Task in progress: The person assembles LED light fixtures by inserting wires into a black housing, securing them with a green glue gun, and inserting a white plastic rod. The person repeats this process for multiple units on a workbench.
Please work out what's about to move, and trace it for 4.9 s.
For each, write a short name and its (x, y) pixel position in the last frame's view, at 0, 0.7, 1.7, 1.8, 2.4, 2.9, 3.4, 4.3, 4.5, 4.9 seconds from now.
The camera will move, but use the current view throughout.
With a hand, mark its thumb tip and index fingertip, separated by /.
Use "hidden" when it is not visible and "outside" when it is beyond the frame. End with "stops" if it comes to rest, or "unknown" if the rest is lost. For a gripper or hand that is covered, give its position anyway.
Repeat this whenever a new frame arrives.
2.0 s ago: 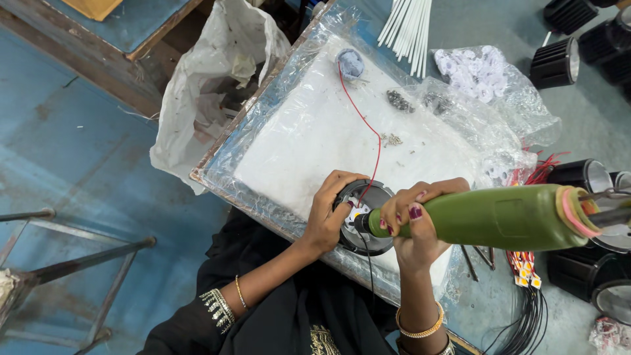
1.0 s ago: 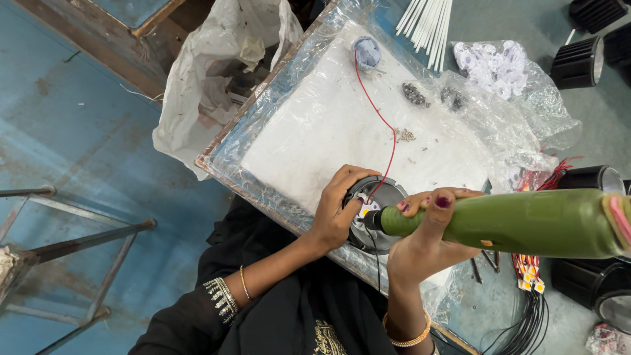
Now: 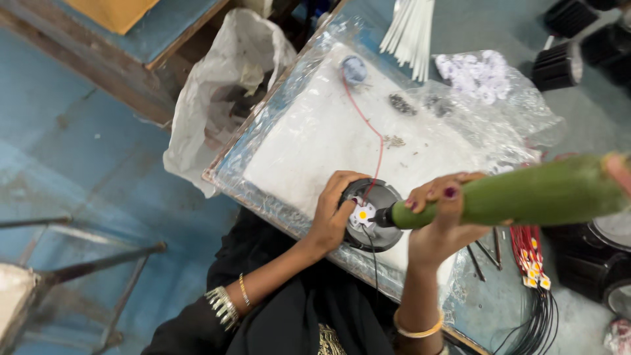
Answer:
black finned light housing: (371, 215) (385, 171) (303, 247) (298, 254) (293, 267) (297, 306) (305, 334) outside outside outside
red wire: (380, 136) (406, 87) (327, 243) (321, 246) (337, 275) (351, 301) (356, 339) (280, 206) (261, 197) (274, 257)
left hand: (351, 201)/(364, 181) (372, 155)/(393, 134) (291, 212)/(312, 203) (285, 222)/(306, 210) (280, 235)/(303, 221) (287, 295)/(308, 265) (291, 328)/(311, 281) (265, 175)/(269, 158) (232, 115)/(237, 100) (259, 237)/(277, 222)
right hand: (449, 183)/(460, 180) (403, 140)/(411, 128) (330, 264)/(331, 259) (321, 264)/(324, 260) (291, 290)/(297, 289) (301, 306)/(308, 299) (304, 334)/(309, 326) outside/(339, 309) outside/(344, 353) outside

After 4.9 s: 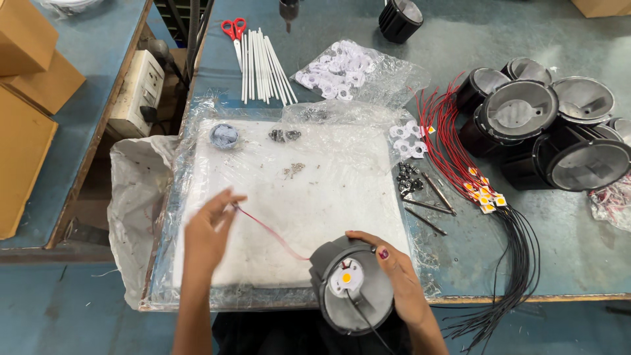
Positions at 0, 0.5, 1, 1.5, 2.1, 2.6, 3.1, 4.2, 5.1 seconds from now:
black finned light housing: (352, 284) (335, 301) (331, 325) (329, 335) (324, 323) (327, 319) (337, 318) (332, 318) (308, 319)
red wire: (271, 233) (243, 221) (243, 221) (243, 221) (243, 221) (243, 221) (243, 221) (337, 201) (288, 239)
black wire: (370, 325) (370, 325) outside outside (361, 345) (334, 352) (311, 269) outside outside
left hand: (236, 207)/(243, 190) (317, 296)/(313, 260) (300, 324)/(302, 296) (300, 339)/(300, 300) (296, 327)/(298, 290) (301, 324)/(300, 287) outside/(300, 264) (317, 354)/(333, 274) (290, 321)/(292, 272)
right hand: (383, 244)/(349, 237) (365, 271)/(347, 252) outside (451, 344)/(432, 344) outside outside (348, 342)/(356, 338) (333, 258)/(333, 263) (343, 290)/(334, 269)

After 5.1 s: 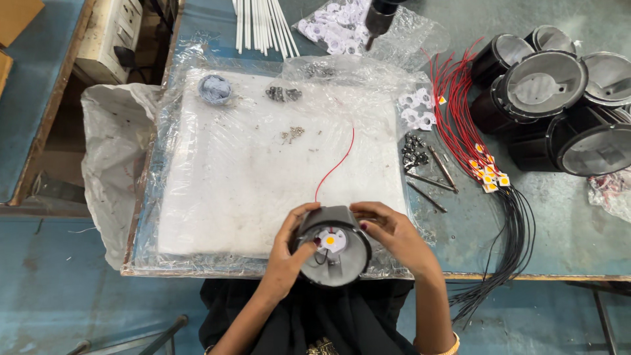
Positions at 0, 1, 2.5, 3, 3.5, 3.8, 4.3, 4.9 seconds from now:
black finned light housing: (330, 247) (329, 253) (338, 259) (341, 257) (342, 253) (354, 246) (373, 200) (361, 131)
red wire: (338, 165) (338, 165) (338, 165) (338, 165) (338, 165) (338, 165) (394, 120) (406, 96)
black wire: (320, 258) (342, 203) (366, 200) (370, 198) (378, 200) (378, 200) (382, 122) (420, 79)
left hand: (317, 246)/(319, 206) (311, 257)/(313, 211) (315, 259)/(327, 217) (319, 247)/(327, 215) (320, 243)/(324, 214) (330, 248)/(339, 212) (352, 209)/(375, 172) (325, 147)/(346, 137)
right hand: (361, 225)/(352, 208) (357, 208)/(358, 212) (372, 191)/(371, 200) (374, 190)/(375, 199) (421, 228)/(413, 230) (386, 207)/(370, 212) (374, 139)/(371, 152) (368, 109)/(366, 104)

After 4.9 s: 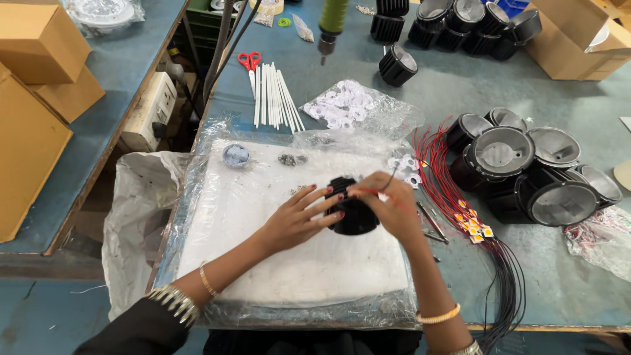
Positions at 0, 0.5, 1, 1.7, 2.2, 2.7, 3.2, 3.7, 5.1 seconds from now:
black finned light housing: (353, 206) (360, 225) (360, 225) (360, 225) (360, 225) (360, 225) (360, 225) (360, 225) (361, 219)
white plastic rod: hidden hidden hidden (229, 144) (298, 173) (316, 166) (346, 182) (346, 180) (487, 135)
red wire: (380, 192) (412, 277) (456, 222) (425, 251) (387, 252) (389, 245) (385, 248) (376, 245) (377, 193)
black wire: (390, 177) hidden hidden hidden (381, 248) (388, 246) (386, 244) hidden hidden
left hand: (323, 221)/(340, 214) (264, 124)/(264, 119) (270, 101)/(259, 94) (241, 221)/(248, 220) (319, 202)/(327, 199) (336, 201)/(341, 200) (363, 222)/(364, 217) (364, 224)/(366, 219) (361, 226)/(369, 210)
right hand: (357, 193)/(355, 189) (357, 256)/(355, 253) (420, 241)/(410, 232) (457, 258)/(434, 263) (387, 287)/(386, 303) (383, 273)/(387, 294) (381, 268)/(379, 288) (377, 264)/(371, 279) (388, 203)/(383, 195)

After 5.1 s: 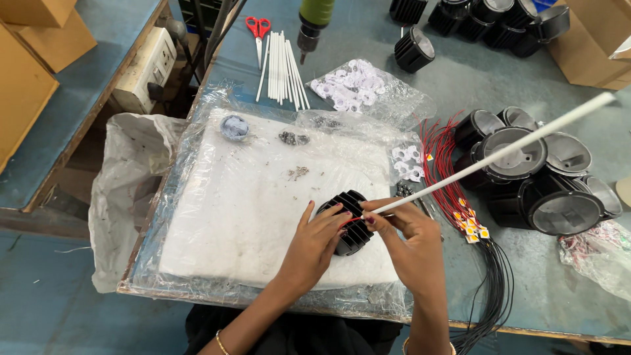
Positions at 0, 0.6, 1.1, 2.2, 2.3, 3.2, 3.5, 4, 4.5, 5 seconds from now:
black finned light housing: (345, 222) (348, 222) (342, 221) (346, 276) (353, 272) (310, 265) (290, 292) (283, 294) (281, 299) (280, 292)
white plastic rod: (488, 158) (418, 208) (392, 199) (358, 196) (358, 194) (358, 193) (349, 236) (346, 239) (359, 242) (364, 241)
red wire: (353, 221) (523, 181) (472, 158) (380, 145) (382, 142) (395, 157) (394, 187) (393, 222) (418, 225) hidden
left hand: (342, 234)/(351, 218) (347, 253)/(332, 204) (348, 262)/(325, 190) (318, 224)/(350, 248) (312, 227)/(348, 246) (298, 252)/(308, 246) (282, 273)/(292, 251) (277, 274)/(289, 254) (275, 275)/(286, 259) (267, 280)/(278, 268)
right hand: (371, 217)/(367, 206) (337, 232)/(347, 232) (334, 230)/(345, 226) (390, 315)/(366, 228) (392, 295)/(372, 227) (356, 280)/(356, 228) (410, 203)/(401, 191) (399, 229)/(387, 226) (420, 230)/(410, 222) (426, 231)/(414, 227)

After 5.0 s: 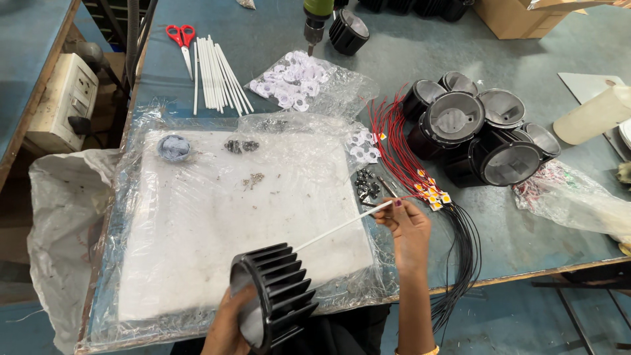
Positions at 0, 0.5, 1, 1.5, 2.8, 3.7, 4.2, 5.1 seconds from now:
black finned light housing: (271, 296) (310, 308) (312, 316) (325, 319) (319, 314) (313, 306) (287, 305) (298, 288)
white plastic rod: (343, 226) (368, 228) (373, 233) (390, 236) (379, 234) (389, 229) (366, 233) (356, 236)
red wire: hidden hidden hidden (437, 191) hidden (438, 186) (425, 198) (395, 227)
left hand: (255, 288)/(265, 273) (297, 319)/(298, 284) (297, 328)/(305, 266) (308, 315)/(315, 273) (303, 304)/(310, 268) (300, 290)/(307, 260) (279, 289)/(284, 259) (284, 272)/(283, 250)
right hand: (399, 202)/(387, 201) (416, 200)/(411, 203) (427, 200)/(427, 199) (438, 196)/(436, 199) (424, 195)/(422, 200) (444, 188)/(439, 187) (436, 217)/(423, 207) (335, 288)/(320, 252)

